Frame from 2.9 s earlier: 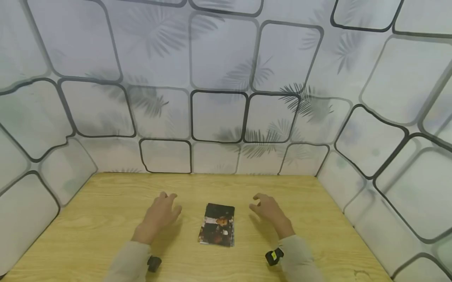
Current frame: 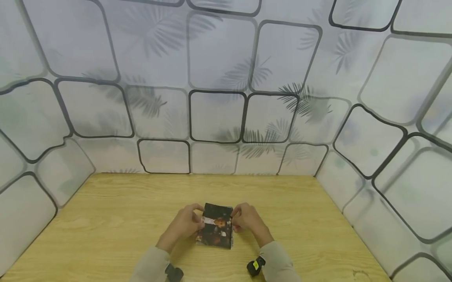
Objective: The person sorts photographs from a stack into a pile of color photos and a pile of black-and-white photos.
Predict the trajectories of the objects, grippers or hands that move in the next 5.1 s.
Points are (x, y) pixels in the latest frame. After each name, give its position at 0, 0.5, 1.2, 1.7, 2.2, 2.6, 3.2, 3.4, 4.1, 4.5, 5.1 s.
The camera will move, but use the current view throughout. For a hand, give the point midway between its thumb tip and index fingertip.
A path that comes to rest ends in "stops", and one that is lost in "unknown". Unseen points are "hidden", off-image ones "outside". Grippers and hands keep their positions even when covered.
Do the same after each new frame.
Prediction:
dark color portrait photo: (215, 225) (215, 222) (208, 213) (190, 211) (171, 210) (159, 210) (153, 211) stops
left hand: (204, 218) (204, 216) (198, 210) (181, 210) (160, 209) (147, 210) (141, 213) (141, 212) (162, 209) (186, 211) (201, 218)
right hand: (232, 219) (232, 217) (220, 208) (204, 208) (185, 208) (174, 211) (163, 213) (164, 212) (188, 205) (207, 207) (224, 215)

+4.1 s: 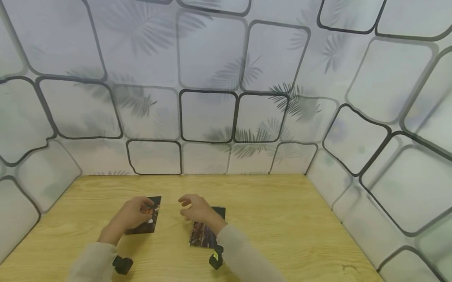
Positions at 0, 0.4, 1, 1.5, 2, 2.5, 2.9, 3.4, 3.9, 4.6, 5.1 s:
color night cityscape photo: (207, 229) (207, 229) (207, 229) (207, 226) (208, 227) (209, 226) (209, 224) (211, 221) (218, 219) (242, 212) (252, 209)
left hand: (153, 211) (178, 212) (194, 219) (195, 221) (198, 222) (199, 220) (199, 216) (199, 214) (207, 212) (230, 207) (241, 205)
right hand: (179, 206) (200, 208) (217, 216) (223, 219) (219, 219) (221, 216) (220, 208) (222, 211) (228, 210) (251, 204) (261, 203)

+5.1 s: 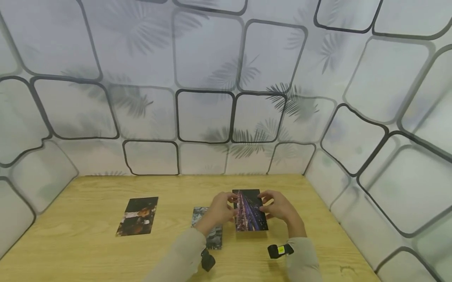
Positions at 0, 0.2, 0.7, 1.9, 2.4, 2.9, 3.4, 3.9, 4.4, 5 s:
color night cityscape photo: (249, 210) (253, 209) (259, 208) (264, 217) stops
black-and-white photo of a woman: (207, 227) (207, 227) (207, 227) (207, 227) (207, 227) (207, 227) (207, 227) (196, 229) stops
left hand: (238, 205) (242, 204) (247, 205) (216, 209) (196, 213) (192, 219) (192, 222) stops
right hand: (258, 203) (262, 204) (268, 202) (243, 206) (223, 217) (221, 221) (219, 221) stops

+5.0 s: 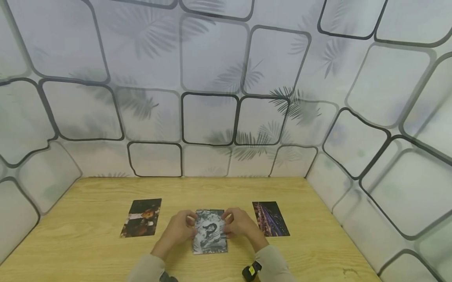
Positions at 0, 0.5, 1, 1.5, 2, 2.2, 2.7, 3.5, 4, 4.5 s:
black-and-white photo of a woman: (210, 231) (209, 231) (209, 230) (212, 227) (215, 222) (215, 221) (224, 222) (278, 212) (305, 222) (308, 223)
left hand: (197, 224) (197, 225) (198, 225) (197, 223) (200, 220) (202, 219) (211, 220) (253, 218) stops
right hand: (222, 225) (219, 224) (221, 223) (222, 221) (224, 215) (224, 214) (232, 212) (285, 205) (314, 214) (300, 209)

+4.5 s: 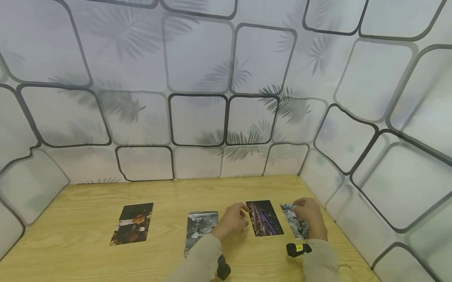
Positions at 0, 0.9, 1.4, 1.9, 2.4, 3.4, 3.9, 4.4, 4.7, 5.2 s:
color night cityscape photo: (264, 218) (257, 218) (235, 211) (190, 213) (154, 214) (132, 221) stops
left hand: (248, 217) (247, 216) (225, 213) (182, 212) (144, 214) (121, 219) (124, 217) (162, 209) (164, 212) (169, 216)
right hand: (294, 207) (270, 212) (248, 204) (208, 207) (172, 209) unknown

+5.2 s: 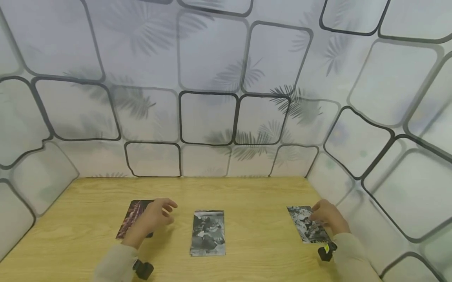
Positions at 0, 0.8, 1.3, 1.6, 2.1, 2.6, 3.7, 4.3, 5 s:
black-and-white photo of a woman: (308, 224) (278, 218) (272, 223) stops
black-and-white group scene photo: (208, 233) (208, 233) (208, 233) (208, 233) (208, 233) (209, 233) (211, 225) (220, 223) (262, 217)
left hand: (176, 213) (184, 218) (191, 219) (195, 221) (195, 224) (197, 225) (198, 218) (207, 217) (246, 213)
right hand: (311, 214) (287, 214) (260, 208) (232, 216) (223, 222) (220, 221) (221, 211) (227, 212) (267, 208)

